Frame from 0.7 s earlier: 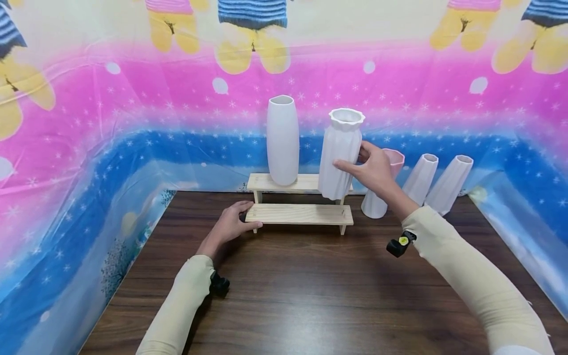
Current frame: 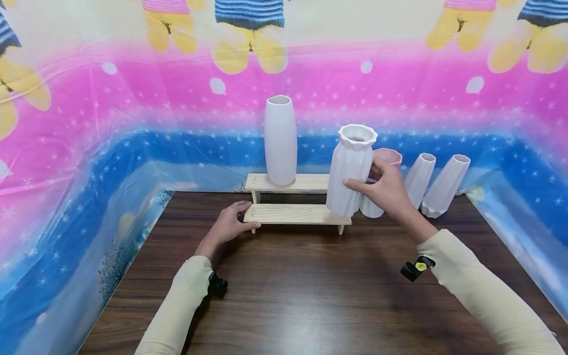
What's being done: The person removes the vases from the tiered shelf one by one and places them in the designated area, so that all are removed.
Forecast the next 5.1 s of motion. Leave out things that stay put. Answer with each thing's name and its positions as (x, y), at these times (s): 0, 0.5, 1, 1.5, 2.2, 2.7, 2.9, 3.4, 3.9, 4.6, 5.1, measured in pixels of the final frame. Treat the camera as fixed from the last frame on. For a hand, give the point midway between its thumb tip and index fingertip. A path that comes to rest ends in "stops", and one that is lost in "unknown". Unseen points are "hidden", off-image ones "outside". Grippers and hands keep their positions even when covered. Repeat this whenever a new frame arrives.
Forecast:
white ribbed vase with scalloped rim: (350, 172) (366, 178) (386, 188) (409, 195) (435, 203) (441, 208) stops
right hand: (343, 170) (358, 177) (378, 186) (400, 194) (423, 201) (430, 204) (431, 204) (433, 204) (438, 205) (445, 214) (421, 207)

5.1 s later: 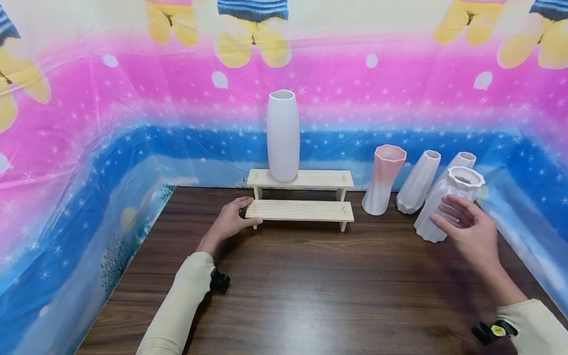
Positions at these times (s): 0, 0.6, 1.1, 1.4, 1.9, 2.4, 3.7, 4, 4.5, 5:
tall smooth white vase: (283, 136) (283, 136) (283, 136) (283, 136) (283, 136) (283, 136) (283, 135) (283, 135) (285, 136) (297, 138)
right hand: (425, 205) (390, 191) (365, 178) (349, 171) (325, 160) (310, 147) (279, 141) (279, 141) (281, 141) (292, 142)

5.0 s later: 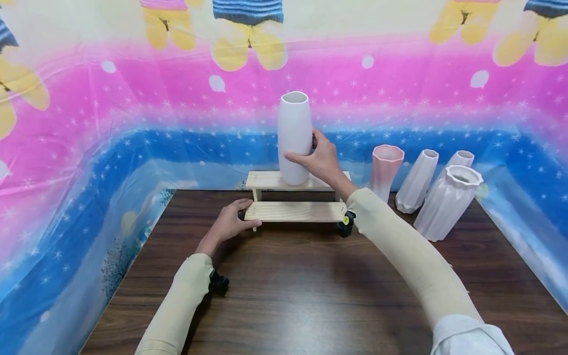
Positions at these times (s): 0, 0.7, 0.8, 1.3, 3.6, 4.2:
tall smooth white vase: (295, 139) (311, 146) (314, 148) (330, 155) (401, 187) hidden
right hand: (289, 144) (304, 151) (307, 153) (322, 161) (387, 190) unknown

